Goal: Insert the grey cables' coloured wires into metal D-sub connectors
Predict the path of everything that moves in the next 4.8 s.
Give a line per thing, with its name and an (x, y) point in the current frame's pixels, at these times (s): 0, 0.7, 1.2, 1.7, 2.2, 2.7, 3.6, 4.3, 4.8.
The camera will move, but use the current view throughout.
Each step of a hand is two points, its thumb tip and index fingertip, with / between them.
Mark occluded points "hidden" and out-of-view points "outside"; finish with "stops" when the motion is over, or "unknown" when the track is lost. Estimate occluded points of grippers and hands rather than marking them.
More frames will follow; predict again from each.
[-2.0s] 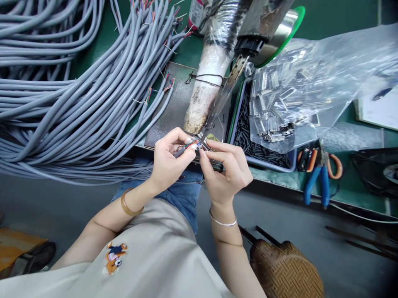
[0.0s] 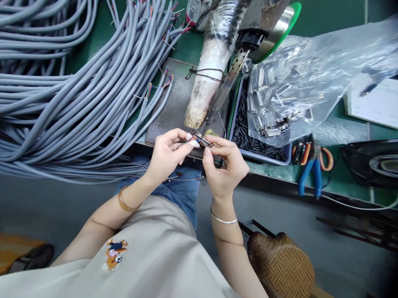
grey cable with coloured wires: (180, 145) (181, 143) (182, 143) (182, 142) (181, 145) (184, 143) (178, 165) (180, 170) (181, 170)
metal D-sub connector: (202, 141) (200, 140) (200, 139) (201, 137) (201, 141) (207, 142) (196, 174) (197, 177) (200, 173)
thin silver solder wire: hidden hidden hidden hidden hidden (228, 130) (238, 162) (211, 141) (213, 141)
left hand: (203, 143)/(193, 144) (203, 142)/(192, 144) (200, 143)/(191, 144) (199, 142)/(191, 144) (200, 146)/(192, 146) (209, 141)/(196, 145) (196, 166)/(193, 166) (196, 173)/(192, 168) (202, 176)/(197, 161)
right hand: (205, 149)/(206, 153) (207, 147)/(209, 149) (203, 148)/(205, 150) (202, 147)/(204, 151) (204, 150)/(205, 155) (209, 151)/(210, 155) (247, 197)/(229, 193) (200, 167)/(199, 170) (190, 173)/(186, 174)

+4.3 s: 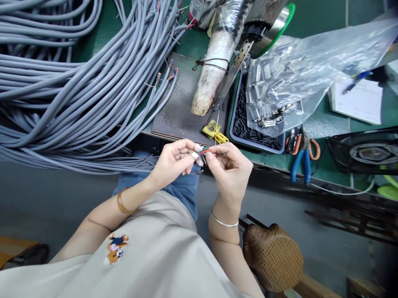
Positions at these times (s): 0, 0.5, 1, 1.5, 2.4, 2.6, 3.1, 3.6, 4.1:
metal D-sub connector: (204, 161) (207, 157) (209, 154) (207, 154) (201, 149) (202, 150) (203, 145) (205, 155) (209, 154)
thin silver solder wire: (217, 127) (219, 127) (221, 126) (224, 127) (221, 134) (224, 136) (223, 132) (217, 127) (222, 127)
left hand: (203, 156)/(199, 153) (208, 160)/(203, 147) (206, 163)/(202, 149) (208, 160)/(200, 155) (195, 164)/(185, 161) (198, 165)/(187, 164) (199, 161)/(196, 159) (203, 162)/(201, 157) (204, 162)/(195, 158)
right hand: (207, 152)/(205, 155) (197, 157)/(194, 158) (209, 152)/(208, 153) (214, 153)/(216, 151) (192, 172)/(182, 171) (195, 173)/(187, 171) (199, 162)/(199, 160) (204, 156)/(203, 160) (220, 155)/(214, 158)

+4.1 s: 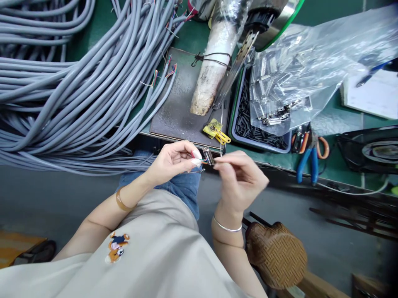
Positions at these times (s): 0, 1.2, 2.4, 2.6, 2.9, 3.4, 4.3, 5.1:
grey cable with coloured wires: (185, 161) (183, 145) (187, 135) stops
metal D-sub connector: (208, 156) (203, 143) (210, 125) (213, 123) (209, 128) (207, 126) stops
thin silver solder wire: (222, 128) hidden hidden hidden (220, 114) hidden hidden hidden
left hand: (203, 165)/(194, 161) (200, 147)/(192, 148) (203, 129)/(202, 134) (204, 127)/(203, 132) (202, 132)/(200, 135) (206, 133)/(201, 134) (204, 134)/(199, 134) (203, 131)/(199, 130)
right hand: (220, 158)/(215, 160) (210, 151)/(212, 153) (211, 137)/(212, 141) (211, 134)/(213, 136) (207, 139)/(207, 144) (211, 138)/(211, 139) (208, 138)/(209, 142) (208, 135)/(210, 139)

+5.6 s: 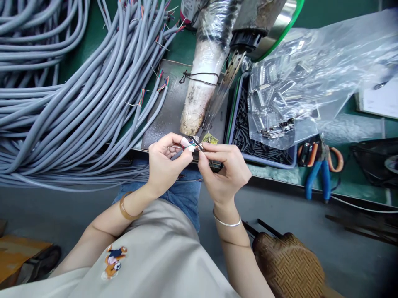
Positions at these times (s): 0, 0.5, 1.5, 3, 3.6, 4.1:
grey cable with coloured wires: (176, 153) (177, 153) (177, 154) (176, 151) (175, 152) (178, 163)
metal D-sub connector: (197, 143) (197, 144) (196, 144) (198, 143) (199, 144) (204, 163)
left hand: (195, 150)/(190, 148) (194, 149)/(190, 149) (193, 152)/(189, 151) (195, 151)/(189, 148) (193, 150)/(188, 149) (202, 167)/(191, 165)
right hand: (200, 152)/(202, 158) (200, 151)/(201, 157) (198, 155)/(199, 160) (201, 154)/(203, 159) (198, 153)/(201, 158) (202, 173)/(206, 178)

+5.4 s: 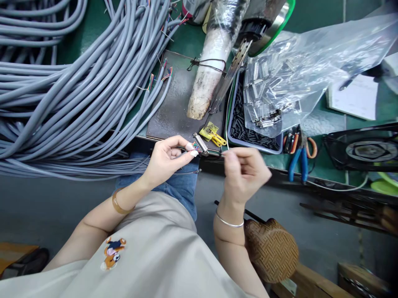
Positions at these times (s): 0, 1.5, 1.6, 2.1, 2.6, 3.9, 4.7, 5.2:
grey cable with coloured wires: (180, 153) (182, 139) (182, 140) (184, 154) (180, 149) (183, 139) (181, 161) (176, 166)
metal D-sub connector: (200, 144) (203, 129) (203, 130) (205, 141) (203, 138) (203, 130) (218, 163) (213, 166)
thin silver solder wire: (227, 128) (226, 111) (225, 110) (225, 118) (223, 119) (225, 111) (248, 139) (244, 137)
left hand: (202, 155)/(192, 152) (200, 135)/(193, 136) (200, 137)/(192, 138) (207, 156)/(197, 150) (200, 147)/(194, 146) (197, 137)/(193, 139) (197, 165)/(190, 160) (197, 167)/(199, 166)
right hand: (226, 151)/(220, 154) (204, 143)/(205, 149) (205, 144)/(206, 149) (202, 150)/(204, 154) (211, 149)/(212, 151) (205, 142)/(207, 148) (216, 165)/(217, 171) unknown

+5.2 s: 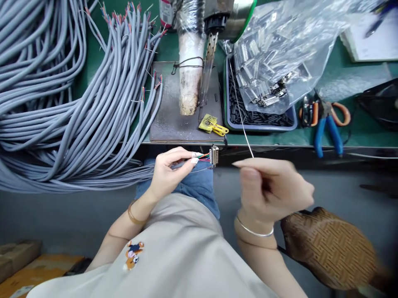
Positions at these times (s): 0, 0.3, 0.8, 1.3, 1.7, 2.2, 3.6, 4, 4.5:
grey cable with coloured wires: (179, 163) (180, 165) (176, 169) (184, 166) (212, 189) (187, 163) (188, 161) (183, 160) (197, 159)
metal D-sub connector: (215, 156) (212, 151) (195, 139) (215, 143) (239, 192) (209, 147) (213, 146) (201, 141) (213, 147)
thin silver solder wire: (237, 121) (235, 120) (211, 123) (232, 128) (238, 87) (234, 84) hidden hidden hidden
small black heat-shrink sleeve: hidden hidden hidden hidden hidden (254, 107) (205, 155) (202, 152) hidden
left hand: (199, 160)/(201, 159) (200, 163)/(196, 157) (191, 155)/(190, 165) (197, 158)/(197, 154) (221, 189)/(222, 194) (200, 161)/(197, 165) (200, 155)/(202, 159) (195, 154)/(200, 149) (204, 162)/(206, 167)

